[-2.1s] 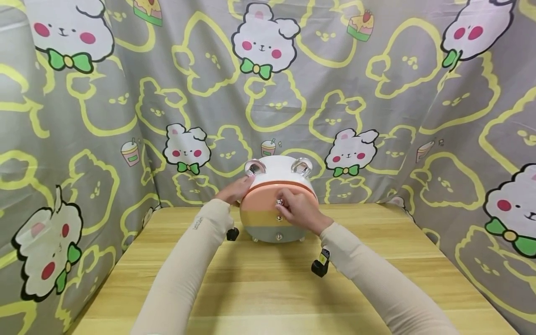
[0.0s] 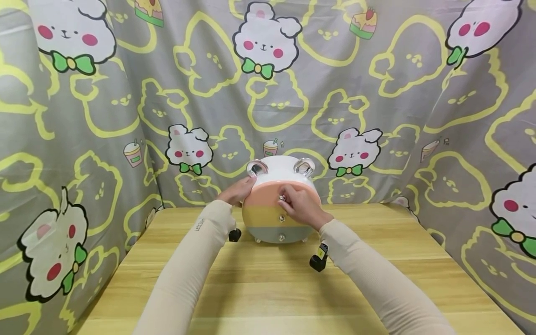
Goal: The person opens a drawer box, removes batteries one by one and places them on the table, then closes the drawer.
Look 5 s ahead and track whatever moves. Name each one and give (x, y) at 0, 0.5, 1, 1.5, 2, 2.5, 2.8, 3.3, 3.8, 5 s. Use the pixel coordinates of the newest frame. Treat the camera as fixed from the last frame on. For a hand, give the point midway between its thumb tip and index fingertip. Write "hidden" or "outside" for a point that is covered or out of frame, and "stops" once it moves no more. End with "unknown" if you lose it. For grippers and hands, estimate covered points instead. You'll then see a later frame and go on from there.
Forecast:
right hand: (279, 200) (281, 201) (288, 211) (288, 219) (282, 221) (278, 221) (277, 221) (278, 220) (279, 221) (281, 226)

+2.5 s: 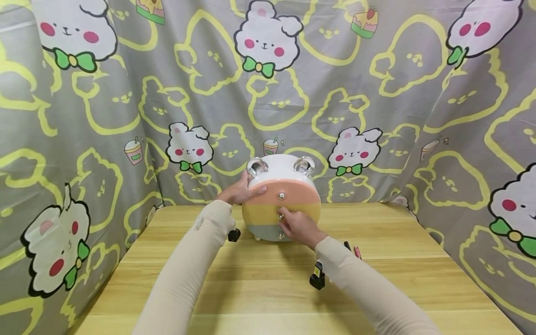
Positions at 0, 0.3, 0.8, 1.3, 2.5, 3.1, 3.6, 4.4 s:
right hand: (278, 220) (277, 219) (278, 218) (279, 220) (281, 225) (282, 227) (282, 230) (283, 233)

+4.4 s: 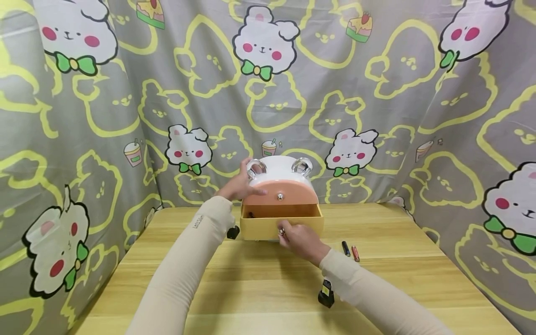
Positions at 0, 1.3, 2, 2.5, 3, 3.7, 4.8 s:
right hand: (281, 233) (281, 238) (282, 241) (283, 245) (283, 247) (283, 250) (283, 252)

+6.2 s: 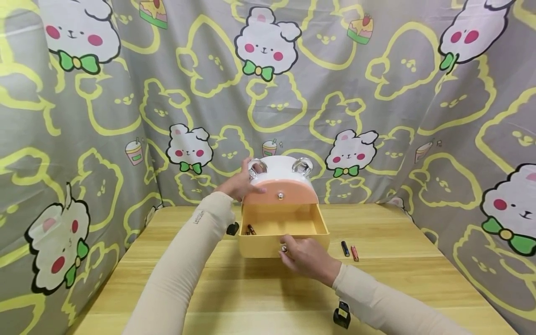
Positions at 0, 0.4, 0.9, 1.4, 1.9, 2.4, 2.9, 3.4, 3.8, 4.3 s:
right hand: (282, 250) (283, 242) (282, 230) (282, 220) (285, 220) (289, 217) (288, 214) (286, 210) (286, 207) (283, 205)

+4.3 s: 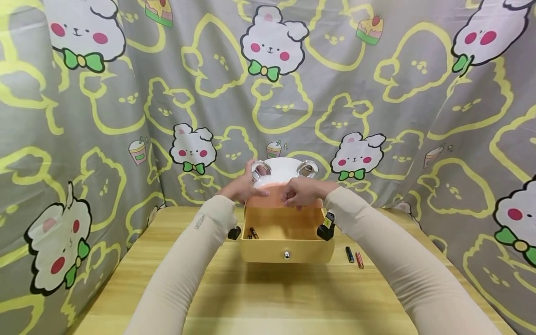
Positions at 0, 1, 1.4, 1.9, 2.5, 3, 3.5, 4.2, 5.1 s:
right hand: (287, 208) (277, 216) (269, 222) (265, 225) (261, 230) (259, 230) (257, 229) (256, 237) (255, 238)

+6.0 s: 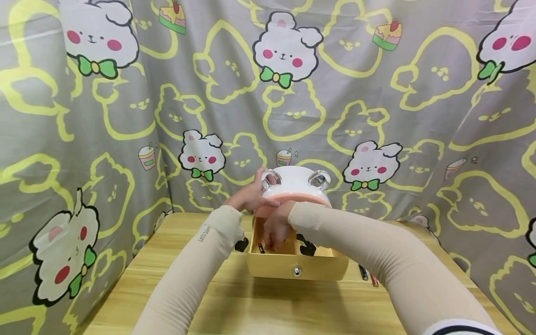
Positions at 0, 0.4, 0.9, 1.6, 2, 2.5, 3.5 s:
right hand: (277, 252) (277, 252) (283, 247) (277, 247) (278, 241) (279, 235) (278, 235)

